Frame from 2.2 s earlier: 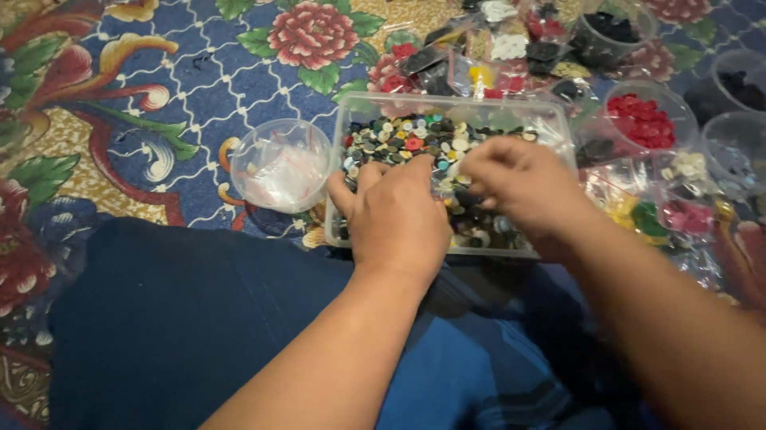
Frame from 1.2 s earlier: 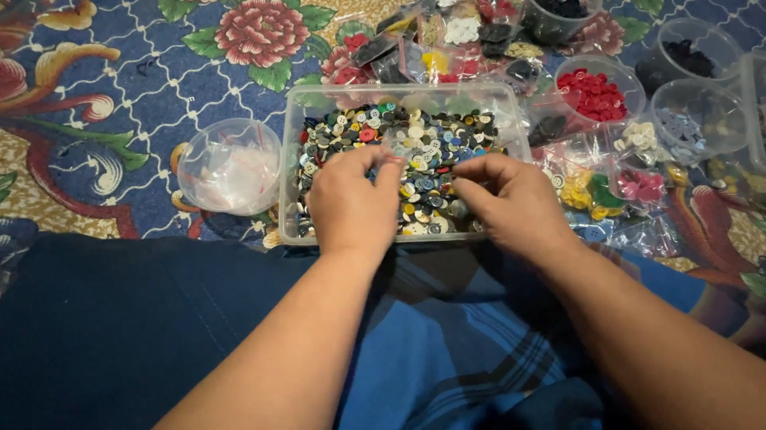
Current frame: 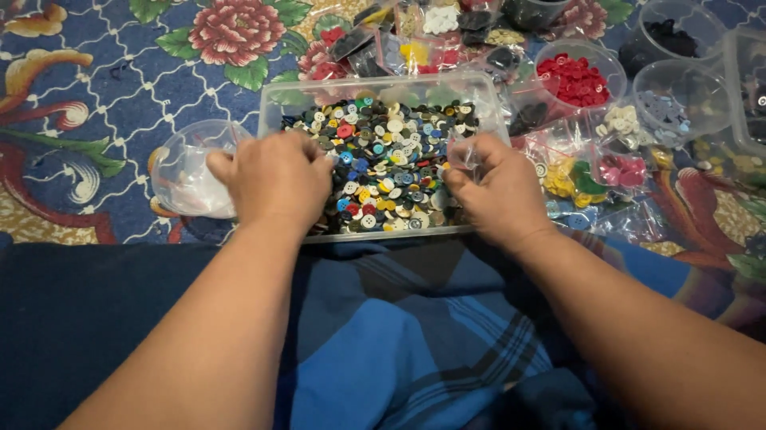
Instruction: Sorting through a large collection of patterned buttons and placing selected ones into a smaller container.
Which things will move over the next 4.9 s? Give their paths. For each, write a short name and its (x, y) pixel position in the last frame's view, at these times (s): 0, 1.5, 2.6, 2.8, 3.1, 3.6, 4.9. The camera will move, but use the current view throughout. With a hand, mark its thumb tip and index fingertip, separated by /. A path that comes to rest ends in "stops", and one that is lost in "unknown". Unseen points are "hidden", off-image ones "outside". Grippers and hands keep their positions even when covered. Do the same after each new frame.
small clear zip bag: (461, 158) (469, 156) (476, 165) (464, 158) (468, 158) (470, 157) (470, 167)
left hand: (318, 162)/(320, 167) (390, 131)/(388, 138) (463, 144)/(456, 157) (404, 138)/(415, 137) (400, 140)/(393, 142) (401, 149)/(397, 156) (457, 163)/(457, 170)

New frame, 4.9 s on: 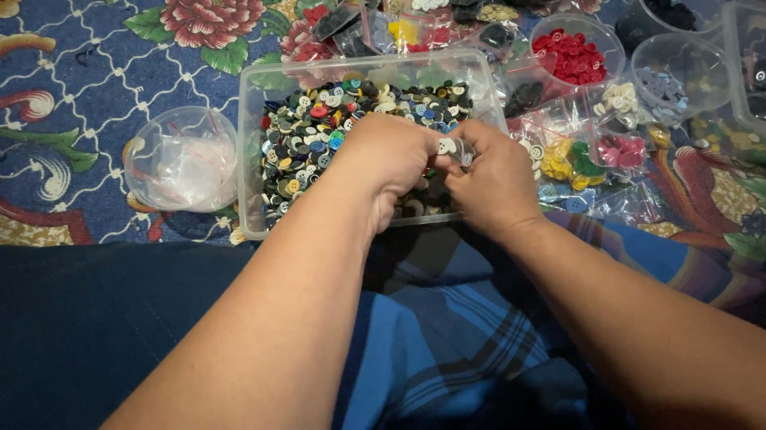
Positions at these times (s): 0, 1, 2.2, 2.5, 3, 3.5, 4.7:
small clear zip bag: (460, 154) (468, 138) (471, 143) (467, 142) (470, 165) (460, 154) (463, 158)
left hand: (446, 150)/(446, 157) (374, 142)/(378, 140) (401, 120)/(404, 113) (455, 119)/(459, 117) (459, 153)/(462, 153) (314, 121)/(317, 114) (448, 142)/(445, 143)
right hand: (440, 165)/(445, 150) (443, 147)/(453, 129) (444, 150)/(454, 138) (454, 156)/(454, 144) (440, 172)/(441, 152) (432, 161)/(449, 160) (447, 166)/(457, 167)

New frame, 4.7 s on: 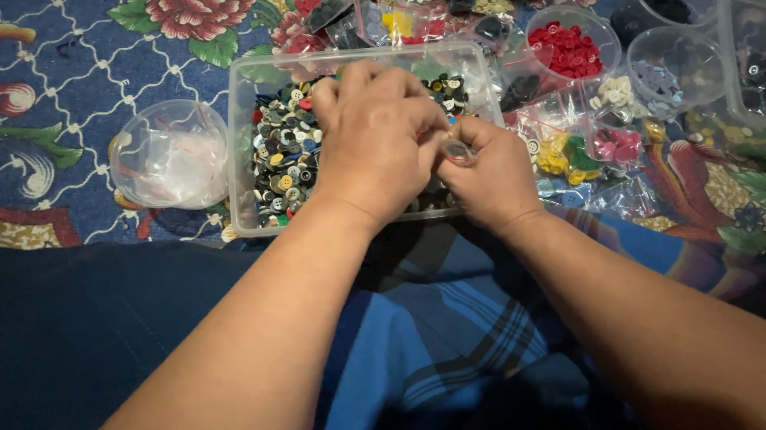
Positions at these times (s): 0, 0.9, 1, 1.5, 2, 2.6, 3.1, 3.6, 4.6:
left hand: (440, 135)/(437, 135) (290, 116)/(293, 115) (302, 119)/(305, 117) (307, 107)/(303, 118) (317, 129)/(298, 139) (363, 147)/(372, 127) (271, 109)/(288, 127) (290, 122)/(290, 131) (446, 145)/(443, 164)
right hand: (440, 159)/(450, 161) (420, 161)/(438, 161) (420, 161)/(437, 160) (419, 159)/(435, 160) (422, 159)/(435, 160) (418, 160)/(436, 160) (420, 160)/(435, 160) (424, 159)/(436, 158) (437, 169)/(444, 164)

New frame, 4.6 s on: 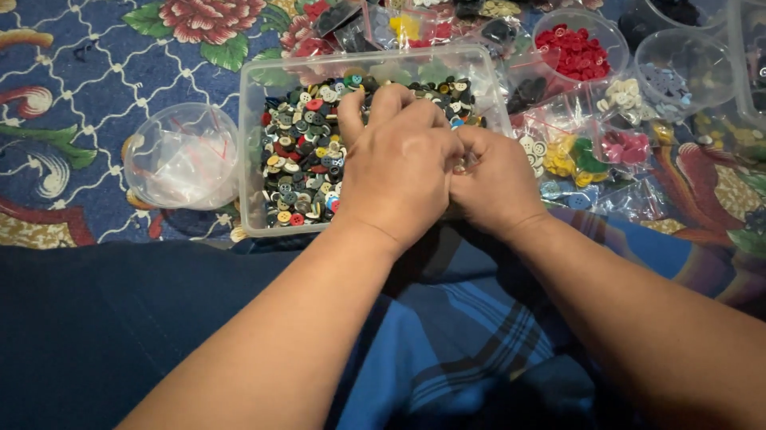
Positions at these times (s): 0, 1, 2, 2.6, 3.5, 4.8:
small clear zip bag: (462, 162) (456, 162) (456, 163) (460, 170) (452, 166) (443, 163)
left hand: (451, 150)/(448, 170) (340, 151)/(342, 150) (299, 122)/(309, 130) (455, 166)/(451, 173) (350, 152)/(347, 145) (425, 153)/(414, 169)
right hand: (442, 174)/(449, 169) (430, 171)/(448, 175) (429, 171)/(441, 166) (448, 175)/(459, 176) (423, 179)/(439, 169) (426, 176)/(427, 148)

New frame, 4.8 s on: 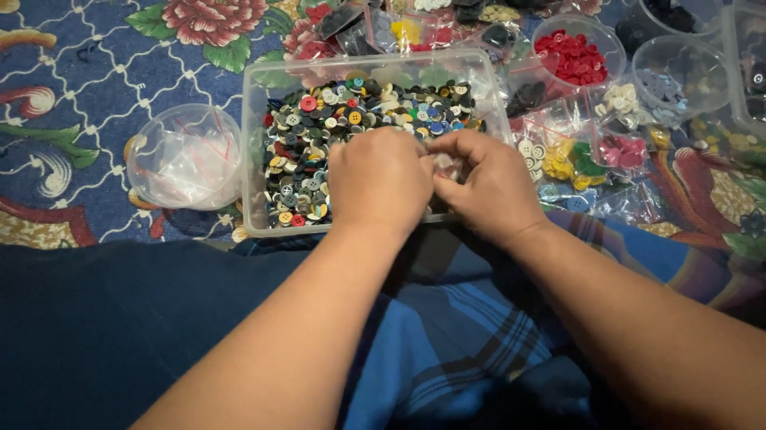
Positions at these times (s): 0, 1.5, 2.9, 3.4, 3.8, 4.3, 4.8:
small clear zip bag: (445, 165) (435, 164) (387, 154) (339, 122) (370, 149) (367, 144) (368, 128)
left hand: (427, 155)/(416, 171) (415, 156)/(417, 157) (385, 166)/(383, 158) (351, 141)/(342, 133) (377, 169)/(369, 159) (379, 162)/(370, 158) (382, 151)/(376, 145)
right hand: (428, 178)/(429, 150) (432, 179)/(422, 158) (393, 164)/(393, 164) (448, 146)/(437, 140) (457, 127)/(463, 125) (459, 125)/(470, 130) (418, 121)/(424, 118)

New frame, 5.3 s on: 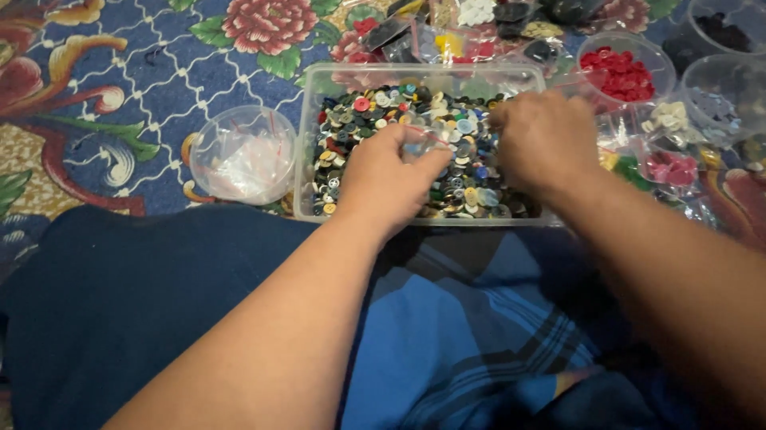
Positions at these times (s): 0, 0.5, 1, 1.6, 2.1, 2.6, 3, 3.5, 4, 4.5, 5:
small clear zip bag: (425, 141) (421, 139) (423, 141) (415, 128) (412, 128) (410, 147) (410, 140) (413, 135) (413, 135) (416, 140) (423, 147)
left hand: (448, 156)/(426, 148) (440, 153)/(422, 152) (442, 157)/(424, 155) (426, 149)/(415, 146) (422, 146)/(407, 148) (414, 165)/(413, 148) (411, 152)/(409, 145) (413, 150)/(412, 146) (419, 148)/(406, 144) (421, 152)/(409, 154) (418, 166)/(416, 154)
right hand: (512, 127)/(495, 136) (505, 128)/(516, 127) (507, 135)/(522, 139) (458, 128)/(460, 133) (468, 136)/(469, 131) (425, 146)/(413, 146) (417, 127)/(413, 142) (501, 134)/(490, 125) (478, 118)/(470, 114) (493, 116)/(475, 122) (425, 128)/(426, 138)

